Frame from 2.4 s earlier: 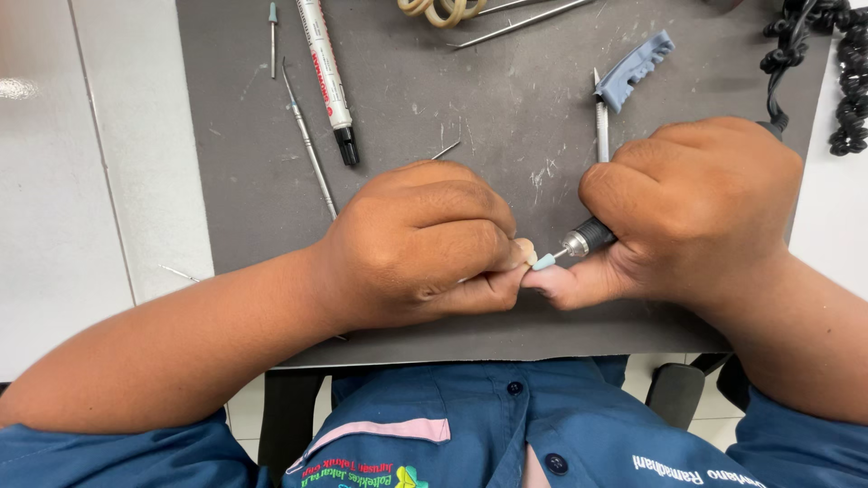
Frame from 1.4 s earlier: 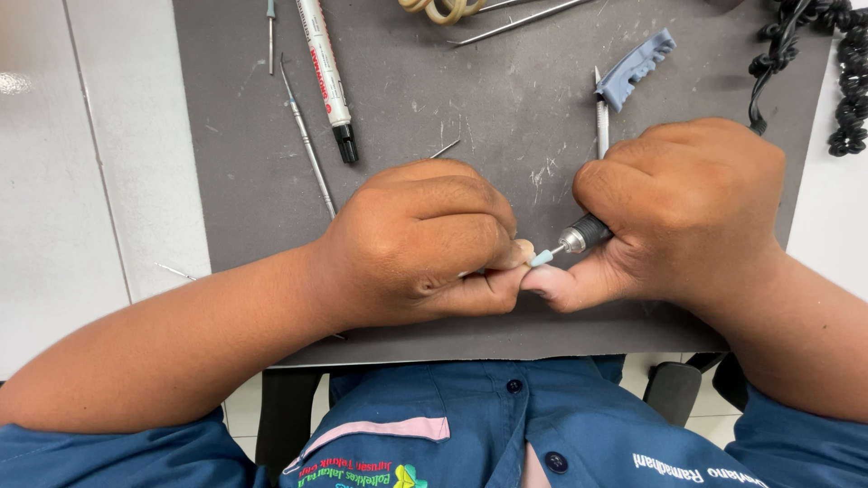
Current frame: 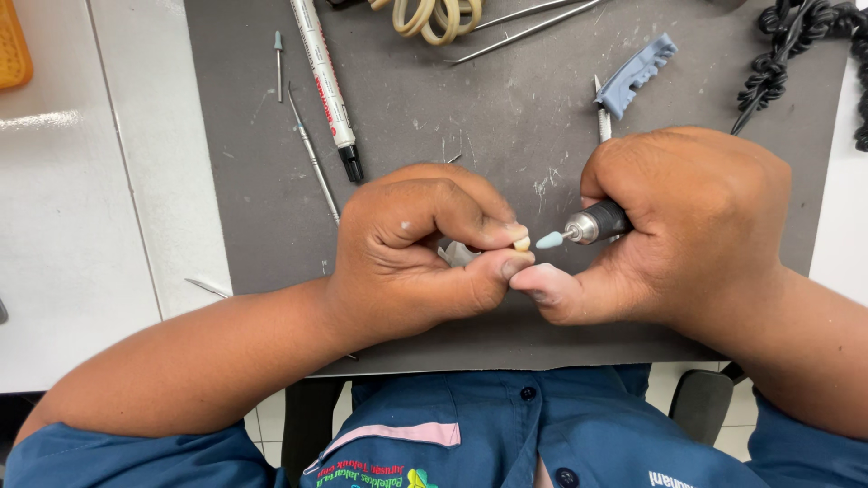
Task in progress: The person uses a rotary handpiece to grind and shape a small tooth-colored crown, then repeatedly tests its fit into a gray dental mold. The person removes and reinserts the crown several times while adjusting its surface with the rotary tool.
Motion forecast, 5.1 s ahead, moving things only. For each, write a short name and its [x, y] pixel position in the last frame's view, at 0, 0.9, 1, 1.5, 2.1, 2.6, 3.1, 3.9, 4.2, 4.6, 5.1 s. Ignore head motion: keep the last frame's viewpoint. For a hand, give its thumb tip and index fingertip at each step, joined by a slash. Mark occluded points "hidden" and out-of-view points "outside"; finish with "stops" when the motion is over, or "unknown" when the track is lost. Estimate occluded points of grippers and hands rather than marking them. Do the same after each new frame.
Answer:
small tooth-colored crown: [521, 243] [521, 241] [521, 242] [521, 243] [521, 245] [521, 246] [522, 246] [523, 251] [524, 261] stops
black rotary handpiece: [606, 220] [603, 222] [602, 222] [602, 224] [601, 225] [598, 226] [598, 227] [605, 230] [600, 237] stops
right hand: [508, 278]/[616, 210] [504, 280]/[634, 214] [506, 282]/[634, 214] [505, 280]/[631, 217] [514, 285]/[633, 215] [503, 282]/[633, 220] [505, 282]/[635, 220] [511, 295]/[637, 217] [522, 304]/[636, 225] stops

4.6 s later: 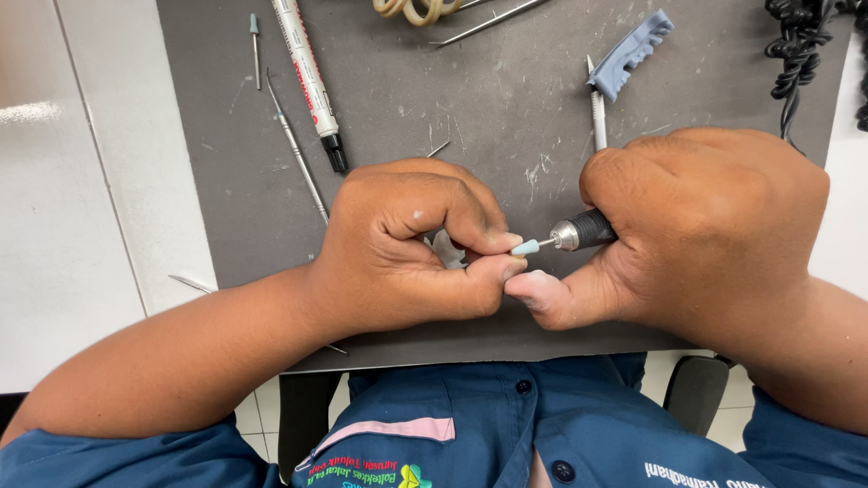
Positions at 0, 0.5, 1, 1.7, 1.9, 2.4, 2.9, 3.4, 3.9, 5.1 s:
small tooth-colored crown: [517, 255] [518, 255] [520, 252] [517, 244] [515, 237] [516, 227] [533, 226] [531, 253] [530, 258] [528, 260]
black rotary handpiece: [593, 229] [592, 229] [592, 228] [593, 232] [617, 218] [601, 259] [618, 263] [597, 212] [579, 217] [577, 225]
left hand: [509, 272]/[475, 260] [511, 274]/[473, 260] [510, 271]/[472, 258] [506, 264]/[473, 254] [511, 246]/[478, 238] [508, 231]/[477, 234] [523, 236]/[511, 225] [524, 258]/[508, 239] [525, 268]/[504, 249] [523, 264]/[507, 249]
right hand: [505, 293]/[629, 218] [511, 295]/[627, 217] [501, 292]/[630, 220] [505, 285]/[627, 219] [533, 258]/[619, 205] [520, 249]/[529, 211] [534, 239]/[551, 214] [523, 276]/[602, 195] [517, 288]/[596, 199] [516, 280]/[597, 200]

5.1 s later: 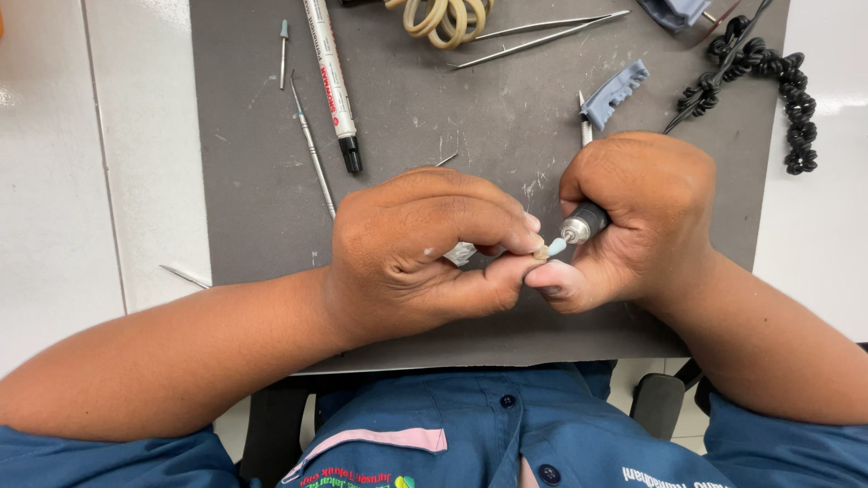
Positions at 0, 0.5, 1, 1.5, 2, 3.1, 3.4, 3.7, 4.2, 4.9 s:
small tooth-colored crown: [541, 252] [537, 238] [487, 140] [481, 148] [482, 156] [484, 151] [482, 152] [490, 158] [493, 159] [508, 182]
black rotary handpiece: [590, 218] [597, 221] [647, 124] [705, 157] [724, 146] stops
gray dental mold, opposing half: [613, 94] [613, 94] [613, 94] [613, 94] [606, 81] [611, 62] stops
gray dental mold with prepared tooth: [674, 12] [674, 12] [674, 12] [674, 12] [674, 12] [674, 12] [674, 12] outside [575, 123] [540, 182]
silver craft knife: [586, 131] [586, 131] [586, 131] [586, 131] [586, 131] [586, 131] [462, 251] [481, 241] stops
left hand: [534, 258]/[524, 240] [528, 249]/[512, 225] [482, 152]/[467, 141] [475, 160]/[460, 144] [475, 166]/[463, 152] [480, 165]/[465, 151] [478, 165]/[464, 155] [486, 171]/[471, 158] [487, 173]/[478, 157] [500, 196]/[500, 175]
right hand: [521, 277]/[589, 212] [525, 278]/[594, 206] [578, 113]/[594, 69] [632, 180]/[644, 143] [644, 84]/[641, 42] [608, 183]/[624, 170] [624, 154]/[619, 136] [675, 36]/outside [584, 141]/[607, 112] [545, 202]/[551, 193]

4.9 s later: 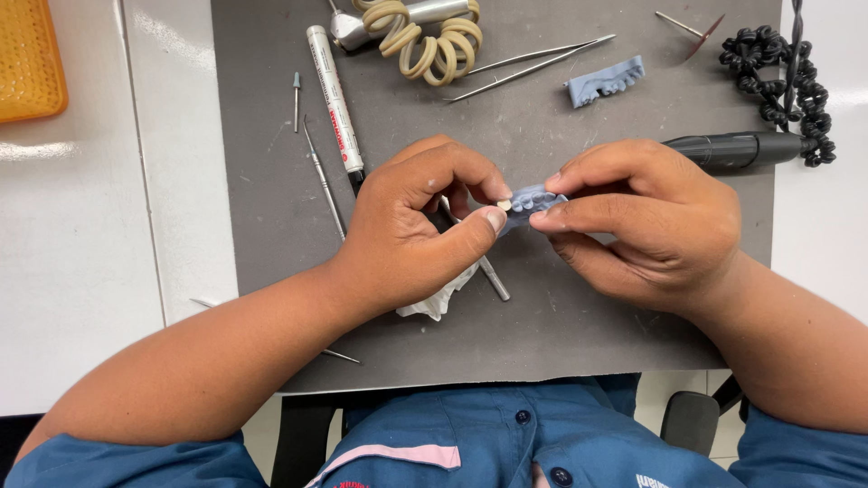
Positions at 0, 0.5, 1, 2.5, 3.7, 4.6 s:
small tooth-colored crown: [503, 205] [504, 200] [505, 200] [483, 144] [449, 115] hidden
gray dental mold with prepared tooth: [532, 205] [531, 202] [531, 202] [513, 195] stops
metal air syringe with coiled hose: [393, 18] [393, 18] [393, 18] hidden [615, 158] [563, 54]
left hand: [497, 218]/[495, 199] [495, 214]/[496, 194] [503, 220]/[500, 201] [481, 158]/[483, 136] [450, 126]/[444, 109] [505, 236]/[520, 214]

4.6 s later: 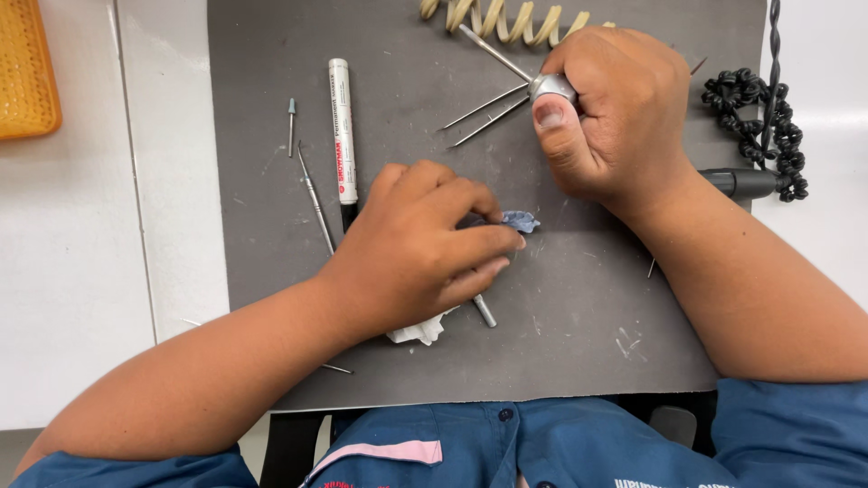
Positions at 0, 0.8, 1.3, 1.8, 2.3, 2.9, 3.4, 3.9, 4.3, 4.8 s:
small tooth-colored crown: hidden [477, 211] [441, 167] [446, 193] [448, 190] [448, 182] [440, 151] [441, 145] stops
metal air syringe with coiled hose: [552, 92] [577, 123] [590, 188] [610, 234] [601, 239] [606, 225] [600, 202] [586, 196] [587, 195] [579, 196]
left hand: [493, 264]/[507, 245] [472, 225]/[463, 214] [429, 175]/[415, 156] [438, 204]/[417, 165] [444, 202]/[422, 160] [441, 196]/[441, 163] [426, 158]/[443, 145] [410, 134]/[422, 122] [434, 156]/[445, 124] [432, 152]/[446, 126]
right hand: [546, 101]/[567, 101] [567, 136]/[576, 130] [584, 189]/[569, 169] [611, 217]/[593, 246] [600, 214]/[594, 205] [598, 220]/[589, 192] [575, 225]/[584, 178] [560, 216]/[582, 183] [560, 212]/[580, 183] [582, 194]/[573, 181]

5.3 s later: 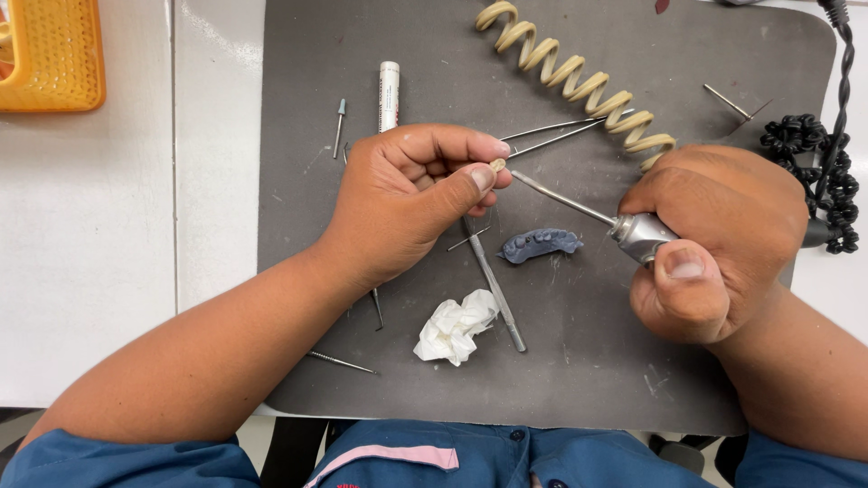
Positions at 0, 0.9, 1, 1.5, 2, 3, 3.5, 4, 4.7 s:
small tooth-colored crown: [498, 165] [498, 167] [499, 168] [500, 170] [500, 169] [505, 134] [489, 124] [503, 173] hidden
metal air syringe with coiled hose: [643, 236] [637, 226] [638, 225] [634, 237] [631, 240] [648, 169] [565, 113] [479, 55] [479, 55]
left hand: [482, 172]/[499, 155] [485, 175]/[499, 157] [486, 175]/[500, 159] [486, 176]/[499, 160] [484, 177]/[498, 160] [496, 144]/[508, 123] [484, 126]/[509, 100] [491, 174]/[502, 162] [538, 253]/[554, 241]
right hand: [659, 233]/[636, 216] [661, 221]/[637, 214] [663, 220]/[639, 214] [652, 234]/[631, 218] [646, 234]/[629, 217] [682, 200]/[654, 191] unknown

